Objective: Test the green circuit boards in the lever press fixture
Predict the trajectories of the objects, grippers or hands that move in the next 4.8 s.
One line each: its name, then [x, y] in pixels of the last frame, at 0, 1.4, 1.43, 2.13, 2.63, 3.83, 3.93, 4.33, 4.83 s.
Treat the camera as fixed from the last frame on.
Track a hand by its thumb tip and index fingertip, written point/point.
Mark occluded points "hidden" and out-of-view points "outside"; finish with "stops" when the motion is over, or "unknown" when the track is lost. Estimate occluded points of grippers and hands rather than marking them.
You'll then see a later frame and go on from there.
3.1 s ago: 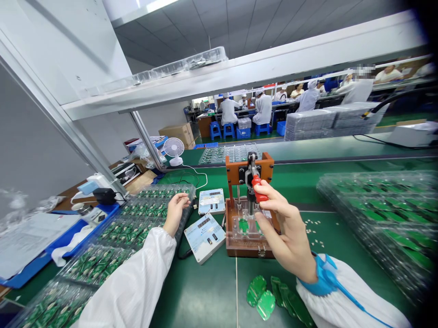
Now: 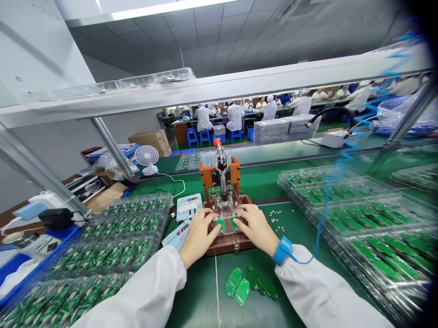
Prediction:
green oval circuit board: [235, 223] outside outside outside hidden hidden hidden hidden hidden
green oval circuit board: [235, 279] [235, 279] [235, 279] [235, 279] [235, 279] [240, 282] [240, 277] [242, 282] [218, 237]
green oval circuit board: hidden hidden hidden hidden hidden [260, 233] [247, 226] [235, 223] [235, 224]
right hand: [235, 220]/[232, 216] outside outside outside [411, 276]/[392, 269] [254, 247]/[250, 235] [245, 234]/[243, 224] [235, 230]/[233, 221] [237, 231]/[233, 225]

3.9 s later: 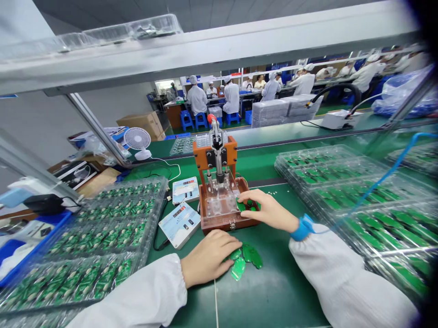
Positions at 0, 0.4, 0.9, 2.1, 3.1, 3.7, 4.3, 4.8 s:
red-handled press lever: [211, 118] [211, 118] [211, 118] [211, 118] [211, 118] [221, 151] [221, 160] [223, 169]
green oval circuit board: [235, 253] [238, 258] [213, 218] [217, 207] stops
green oval circuit board: [244, 207] [232, 204] stops
left hand: [233, 263]/[243, 249] [236, 258]/[242, 257] [214, 215]/[213, 206] [216, 197]/[213, 198] [182, 192]/[184, 195] [184, 193]/[185, 196] [183, 192]/[185, 193] [195, 207]/[188, 188]
right hand: [241, 214]/[240, 205] [232, 211]/[229, 202] [233, 212]/[229, 206] [235, 212]/[230, 205] [218, 112]/[218, 111] [219, 156]/[204, 136] [220, 182]/[214, 166] [220, 194]/[217, 170]

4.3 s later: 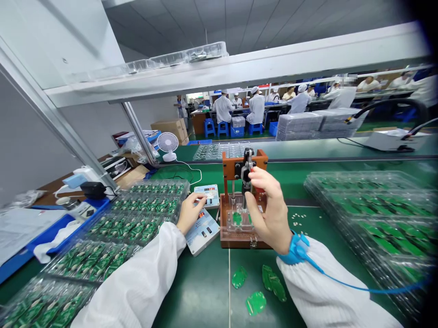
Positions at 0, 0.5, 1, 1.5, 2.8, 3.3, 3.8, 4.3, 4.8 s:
red-handled press lever: [253, 173] [254, 182] [253, 181] [254, 182] [253, 181] [261, 163] [244, 132] [239, 131] [238, 131]
left hand: [205, 198]/[207, 199] [214, 214]/[209, 194] [213, 231]/[212, 199] [213, 232]/[212, 200] [207, 231]/[206, 200] [204, 202]/[204, 192] [226, 210]/[228, 211] [254, 224]/[256, 216] [258, 239]/[257, 219]
right hand: [250, 195]/[249, 179] [248, 207]/[251, 184] [247, 207]/[250, 184] [246, 208]/[250, 185] [250, 204]/[251, 184] [261, 166]/[251, 155] [238, 127]/[242, 131] stops

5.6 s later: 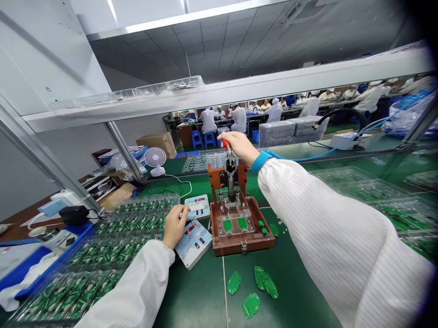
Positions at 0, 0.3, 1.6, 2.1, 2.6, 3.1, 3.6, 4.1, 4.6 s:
red-handled press lever: [225, 143] [231, 155] [234, 186] stops
left hand: [187, 208]/[189, 213] [190, 210]/[193, 215] [207, 241]/[202, 211] [201, 241]/[196, 210] [200, 247]/[197, 212] unknown
right hand: [222, 133]/[218, 140] [231, 153]/[221, 143] [232, 209]/[231, 190] stops

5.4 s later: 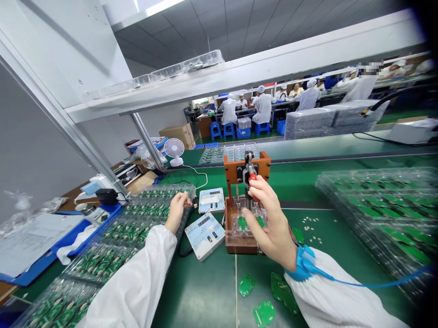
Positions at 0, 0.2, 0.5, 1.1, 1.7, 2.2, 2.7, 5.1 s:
red-handled press lever: [253, 182] [253, 183] [253, 182] [253, 182] [253, 182] [253, 183] [255, 187] [245, 133]
green oval circuit board: [260, 221] [260, 221] [260, 221] [260, 221] [260, 221] [260, 221] [260, 221] outside
right hand: [248, 210]/[248, 187] [250, 211]/[250, 189] [249, 210]/[249, 188] [249, 211]/[249, 189] [249, 211]/[249, 188] [250, 208]/[250, 188] [257, 194]/[241, 191] outside

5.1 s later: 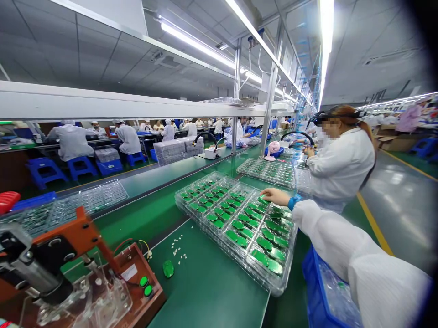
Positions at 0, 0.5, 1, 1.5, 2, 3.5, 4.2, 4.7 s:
red-handled press lever: [7, 201] [7, 201] [7, 201] [7, 201] [7, 201] [7, 201] hidden outside
right hand: [259, 197]/[260, 196] [252, 195]/[254, 194] [245, 199]/[245, 200] outside outside [87, 209]/[88, 195] unknown

